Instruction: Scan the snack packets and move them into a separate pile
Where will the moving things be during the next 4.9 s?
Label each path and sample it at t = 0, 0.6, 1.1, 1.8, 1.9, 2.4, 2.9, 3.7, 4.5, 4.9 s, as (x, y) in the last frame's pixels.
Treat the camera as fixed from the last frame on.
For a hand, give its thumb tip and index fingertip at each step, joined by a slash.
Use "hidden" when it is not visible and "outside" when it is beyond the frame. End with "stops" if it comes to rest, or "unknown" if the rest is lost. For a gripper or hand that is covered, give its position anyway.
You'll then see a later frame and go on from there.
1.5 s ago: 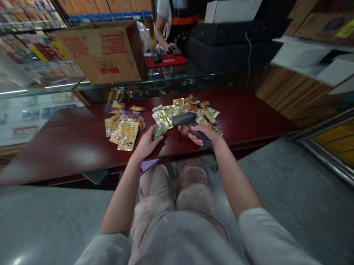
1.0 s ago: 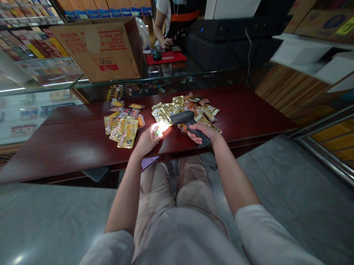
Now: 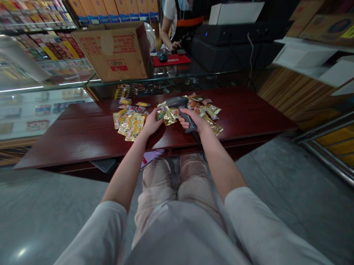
dark gray barcode scanner: (183, 109) (184, 116) (183, 117) (184, 114) (184, 112) (183, 108) (184, 109) (184, 112) (186, 110) (186, 109)
small green snack packet: (161, 115) (159, 119) (158, 118) (141, 115) hidden hidden hidden hidden hidden hidden
gold foil snack packet: (169, 117) (169, 117) (169, 117) (169, 117) (169, 117) (169, 117) (167, 117) (162, 118) (130, 109) (124, 114)
left hand: (163, 119)/(162, 110) (159, 123)/(161, 116) (159, 124)/(162, 117) (144, 117)/(138, 110) (140, 117)/(134, 109) (161, 116)/(157, 110) unknown
right hand: (177, 108)/(178, 114) (178, 117)/(180, 119) (178, 120)/(179, 121) (178, 115)/(180, 117) (177, 113)/(180, 115) (176, 109)/(179, 111) (178, 109)/(179, 113) (181, 114)/(181, 116) (181, 110)/(182, 114) (181, 109)/(181, 114)

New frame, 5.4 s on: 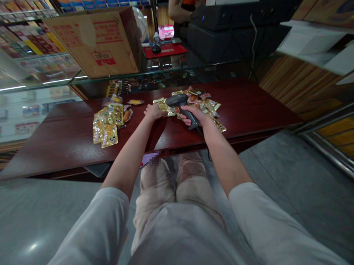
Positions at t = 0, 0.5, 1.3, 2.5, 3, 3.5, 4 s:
gold foil snack packet: (161, 106) (159, 120) (156, 116) (131, 114) (131, 114) (131, 114) hidden
gold foil snack packet: hidden (168, 107) hidden (168, 105) (154, 105) (152, 111) (142, 110)
left hand: (168, 116)/(158, 106) (156, 123)/(152, 118) (152, 119)/(153, 112) (168, 111)/(159, 110) (158, 116)/(152, 108) (151, 121)/(150, 113) (142, 115)/(136, 98)

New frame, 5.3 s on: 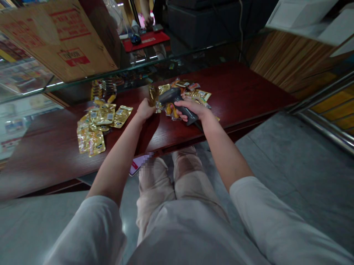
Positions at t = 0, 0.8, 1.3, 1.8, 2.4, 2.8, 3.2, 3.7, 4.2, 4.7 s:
dark gray barcode scanner: (177, 102) (165, 109) (168, 106) (175, 98) (175, 97) (172, 103) (172, 104) (173, 103) (180, 96) (181, 97)
gold foil snack packet: (154, 97) (133, 117) (122, 111) (119, 111) (114, 115) (114, 115) (114, 115) (114, 115) hidden hidden
small green snack packet: hidden (147, 116) (147, 116) (147, 116) (148, 107) (143, 107) (146, 107) (140, 109) (132, 113) (124, 117)
left hand: (156, 110)/(152, 105) (135, 124)/(133, 115) (129, 120)/(118, 107) (132, 120)/(131, 114) (150, 115)/(147, 112) (149, 114)/(141, 111) (149, 114)/(142, 111) (142, 113)/(139, 105) (124, 112)/(124, 108) (165, 107)/(161, 108)
right hand: (170, 103)/(173, 106) (163, 112)/(163, 115) (165, 108)/(164, 112) (170, 97)/(172, 103) (169, 97)/(173, 102) (166, 105)/(169, 108) (167, 106)/(171, 109) (169, 105)/(169, 108) (174, 94)/(173, 100) (173, 93)/(173, 100)

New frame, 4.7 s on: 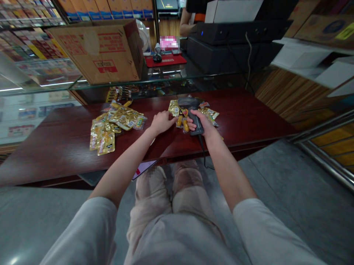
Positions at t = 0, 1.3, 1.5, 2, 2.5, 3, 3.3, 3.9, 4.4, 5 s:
dark gray barcode scanner: (193, 112) (188, 117) (187, 117) (188, 116) (188, 116) (188, 116) (187, 116) (188, 116) (209, 112) (199, 107)
small clear packet with orange snack: (179, 121) (164, 115) (164, 114) (165, 118) (176, 120) (167, 113) (159, 115) (160, 116) hidden hidden
small clear packet with yellow snack: (186, 126) (186, 126) (186, 126) (186, 126) (186, 126) (186, 126) (186, 126) (186, 126) (186, 126) (179, 123)
left hand: (176, 119)/(172, 119) (166, 120)/(165, 114) (165, 118)/(163, 112) (165, 114)/(165, 112) (172, 125)/(177, 120) (168, 111)/(169, 111) (161, 106)/(161, 111) (163, 102)/(163, 114) (141, 113)/(138, 110) (181, 127)/(181, 119)
right hand: (187, 108)/(186, 114) (182, 116)/(181, 121) (182, 116)/(181, 120) (184, 115)/(183, 119) (183, 115)/(182, 119) (184, 116)/(181, 120) (184, 117)/(180, 120) (185, 118)/(183, 120) (202, 113)/(203, 116) (193, 104)/(195, 108)

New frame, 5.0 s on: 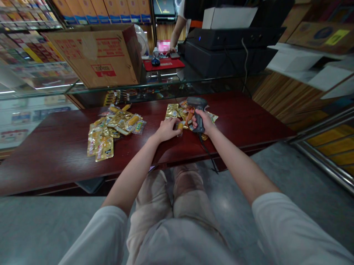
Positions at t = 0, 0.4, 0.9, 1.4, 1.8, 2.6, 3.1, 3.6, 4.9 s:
dark gray barcode scanner: (198, 110) (199, 104) (188, 117) (187, 118) (184, 122) (179, 130) (180, 127) (184, 125) (187, 121)
small clear packet with yellow snack: (179, 127) (170, 119) (168, 139) (157, 124) (157, 132) (152, 134) (153, 134) (140, 126) (135, 137)
left hand: (180, 131)/(181, 123) (170, 122)/(170, 112) (171, 127)/(169, 123) (160, 123)/(159, 128) (160, 129)/(159, 128) (158, 133)/(156, 130) (158, 132)/(158, 130) (146, 126)/(150, 122) unknown
right hand: (193, 107)/(194, 112) (193, 103)/(190, 109) (184, 117)/(182, 120) (184, 120)/(181, 123) (178, 124)/(178, 125) (175, 129)/(174, 133) (176, 128)/(174, 132) (179, 124)/(177, 129) (182, 119)/(181, 124)

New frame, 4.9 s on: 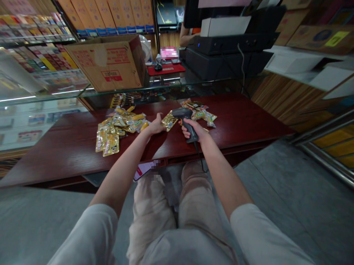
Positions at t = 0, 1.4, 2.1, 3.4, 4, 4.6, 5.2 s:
dark gray barcode scanner: (186, 120) (186, 121) hidden (189, 121) (189, 120) (191, 117) (195, 116)
gold foil snack packet: hidden hidden (187, 123) (167, 123) (168, 123) (157, 111) (152, 115)

